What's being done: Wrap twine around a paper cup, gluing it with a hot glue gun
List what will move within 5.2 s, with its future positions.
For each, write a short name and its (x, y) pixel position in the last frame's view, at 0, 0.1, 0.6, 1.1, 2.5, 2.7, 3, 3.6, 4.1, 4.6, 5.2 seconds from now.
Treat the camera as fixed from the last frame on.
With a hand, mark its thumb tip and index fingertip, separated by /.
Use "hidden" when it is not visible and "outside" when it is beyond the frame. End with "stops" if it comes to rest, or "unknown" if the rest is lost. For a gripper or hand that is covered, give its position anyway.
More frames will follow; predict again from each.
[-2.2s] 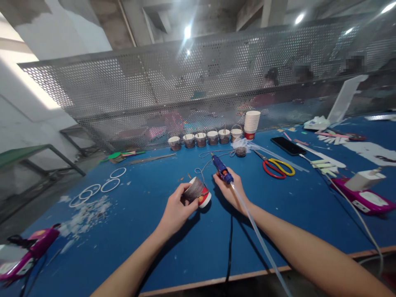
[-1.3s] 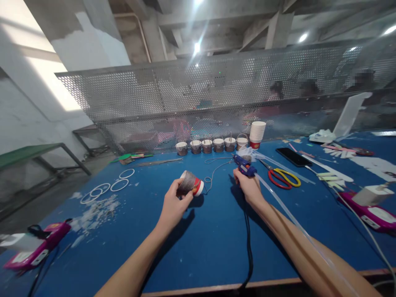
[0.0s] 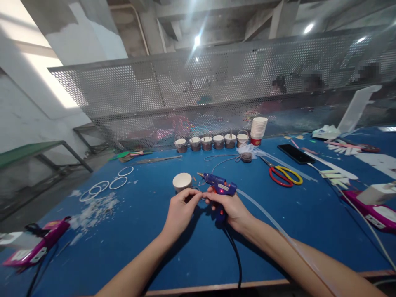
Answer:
twine-wrapped red paper cup: (182, 182) (182, 182) (182, 182) (182, 182) (182, 182) (182, 182) (182, 182) (182, 182) (184, 186) (193, 184) (195, 192)
blue hot glue gun: (220, 186) (220, 186) (220, 185) (223, 184) (222, 188) (222, 190) (223, 190) (223, 189) (220, 187) (222, 183) (212, 193)
grey twine strand: (202, 195) (201, 195) (201, 194) (201, 195) (200, 196) (200, 199) (199, 200) (200, 199) (202, 196) (207, 191) (212, 173)
left hand: (201, 193)/(202, 198) (201, 192)/(202, 198) (199, 191)/(197, 194) (124, 180)/(124, 192) (90, 192)/(87, 207) unknown

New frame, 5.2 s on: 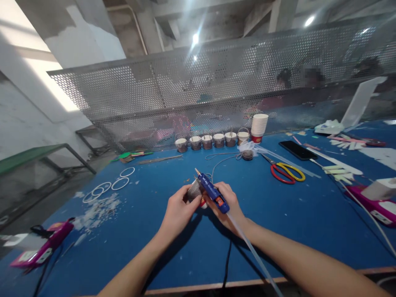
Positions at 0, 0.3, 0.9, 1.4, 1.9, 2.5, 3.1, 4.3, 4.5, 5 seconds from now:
twine-wrapped red paper cup: (196, 191) (195, 190) (188, 181) (180, 175) (174, 175) (187, 182) (190, 183) (189, 188) (191, 186) (192, 191)
blue hot glue gun: (213, 192) (217, 184) (224, 180) (223, 185) (252, 197) (217, 189) (219, 194) (218, 199) (220, 197) (220, 196)
grey twine strand: (213, 172) (206, 193) (205, 187) (200, 189) (204, 207) (202, 206) (195, 203) (188, 208) (191, 206) (190, 210)
left hand: (199, 196)/(198, 191) (196, 194)/(195, 187) (187, 187)/(185, 182) (181, 184)/(180, 180) (178, 182)/(177, 178) (189, 190)/(189, 186) (190, 186)/(191, 192) (185, 181)/(185, 194) (190, 188)/(189, 194) (185, 184)/(187, 198)
right hand: (206, 197)/(208, 196) (208, 194)/(212, 191) (211, 190)/(214, 187) (210, 195)/(212, 194) (233, 204)/(233, 200) (212, 199)/(213, 198) (213, 201)/(215, 205) (213, 205)/(215, 208) (213, 204)/(215, 206) (214, 201)/(219, 207)

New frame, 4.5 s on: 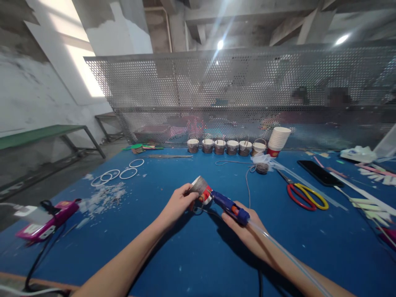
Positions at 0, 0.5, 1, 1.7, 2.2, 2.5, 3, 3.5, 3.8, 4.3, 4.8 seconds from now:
twine-wrapped red paper cup: (202, 190) (203, 196) (214, 208) (226, 190) (226, 197) (226, 197) (225, 197) (225, 198) (215, 189) (207, 183) (207, 184)
blue hot glue gun: (231, 208) (232, 207) (238, 200) (249, 188) (251, 194) (251, 194) (250, 193) (245, 193) (254, 190) (232, 208) (229, 210)
grey twine strand: (199, 211) (196, 215) (206, 226) (217, 219) (219, 224) (219, 225) (218, 223) (228, 227) (221, 220) (207, 208) (206, 209)
left hand: (200, 192)/(197, 198) (195, 187)/(195, 201) (207, 197)/(212, 208) (113, 162)/(112, 171) (86, 186)/(90, 183) (92, 178)/(92, 189) (116, 184)/(122, 182) (220, 208)/(230, 205) (206, 192)/(208, 192) (202, 185)/(202, 185) (203, 187)/(203, 186)
right hand: (224, 214)/(224, 217) (225, 212)/(229, 219) (226, 206)/(225, 198) (239, 193)/(240, 191) (237, 200)/(241, 195) (238, 200)/(241, 196) (237, 198)/(239, 196) (234, 198)/(236, 197) (239, 195)/(237, 194) (224, 212)/(232, 220) (223, 213)/(230, 221)

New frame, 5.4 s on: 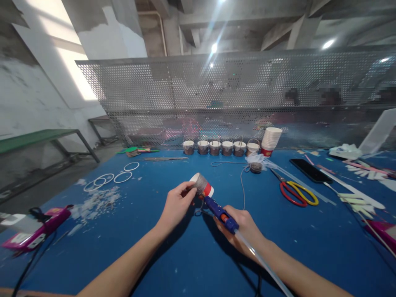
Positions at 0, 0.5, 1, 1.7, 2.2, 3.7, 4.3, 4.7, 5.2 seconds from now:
twine-wrapped red paper cup: (202, 185) (202, 186) (202, 187) (201, 188) (201, 189) (200, 189) (207, 184) (212, 187) (211, 188)
blue hot glue gun: (222, 214) (221, 215) (225, 210) (225, 210) (227, 209) (234, 200) (237, 193) (235, 190) (232, 194)
grey twine strand: (199, 211) (199, 211) (199, 212) (197, 212) (195, 214) (211, 215) (214, 211) (218, 221) (217, 222)
left hand: (197, 189)/(199, 188) (196, 189)/(199, 188) (196, 188)/(200, 187) (193, 189)/(196, 189) (193, 190)/(194, 193) (191, 190)/(188, 197) (206, 190)/(204, 190) (214, 195)/(213, 195) (212, 197)/(211, 195)
right hand: (219, 218)/(222, 224) (219, 220)/(222, 225) (221, 215)/(227, 223) (220, 213)/(228, 223) (220, 213)/(229, 224) (224, 204)/(237, 219) (219, 200)/(224, 196) (222, 198)/(225, 196) (223, 199)/(226, 199)

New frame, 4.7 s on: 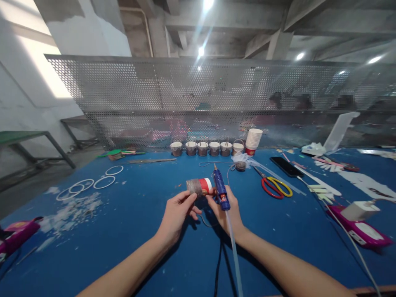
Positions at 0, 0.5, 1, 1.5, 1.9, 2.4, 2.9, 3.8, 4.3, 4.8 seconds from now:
twine-wrapped red paper cup: (199, 187) (198, 188) (198, 193) (197, 196) (198, 202) (194, 188) (197, 189) (197, 201) (197, 199) (188, 188)
blue hot glue gun: (221, 189) (218, 192) (216, 194) (216, 195) (217, 193) (221, 191) (222, 190) (224, 188) (222, 190) (224, 197)
left hand: (200, 194)/(200, 195) (199, 197)/(199, 195) (197, 197)/(199, 197) (201, 204)/(204, 197) (198, 206)/(199, 199) (190, 194)/(188, 191) (195, 199)/(194, 193) (198, 203)/(194, 203) (198, 205)/(189, 207) (189, 195)/(182, 198)
right hand: (209, 197)/(212, 194) (210, 198)/(212, 198) (208, 200)/(210, 201) (208, 203)/(210, 202) (209, 200)/(212, 199) (203, 198)/(206, 194) (204, 200)/(208, 197) (211, 196)/(214, 196) (210, 197)/(212, 198) (211, 205)/(210, 205)

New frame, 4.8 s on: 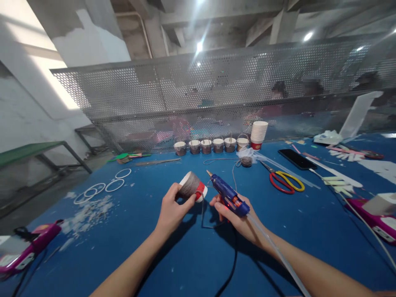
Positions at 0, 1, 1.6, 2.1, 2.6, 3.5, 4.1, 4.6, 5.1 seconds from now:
blue hot glue gun: (229, 196) (230, 198) (224, 205) (222, 207) (220, 209) (224, 202) (227, 195) stops
left hand: (193, 194)/(187, 197) (193, 195)/(192, 195) (191, 193)/(189, 195) (191, 195)/(189, 196) (191, 196)/(189, 195) (189, 198)/(189, 195) stops
right hand: (215, 204)/(214, 204) (216, 203)/(221, 212) (211, 210)/(223, 226) (211, 213)/(222, 224) (211, 215)/(223, 224) (211, 207)/(227, 222) (214, 203)/(229, 221) stops

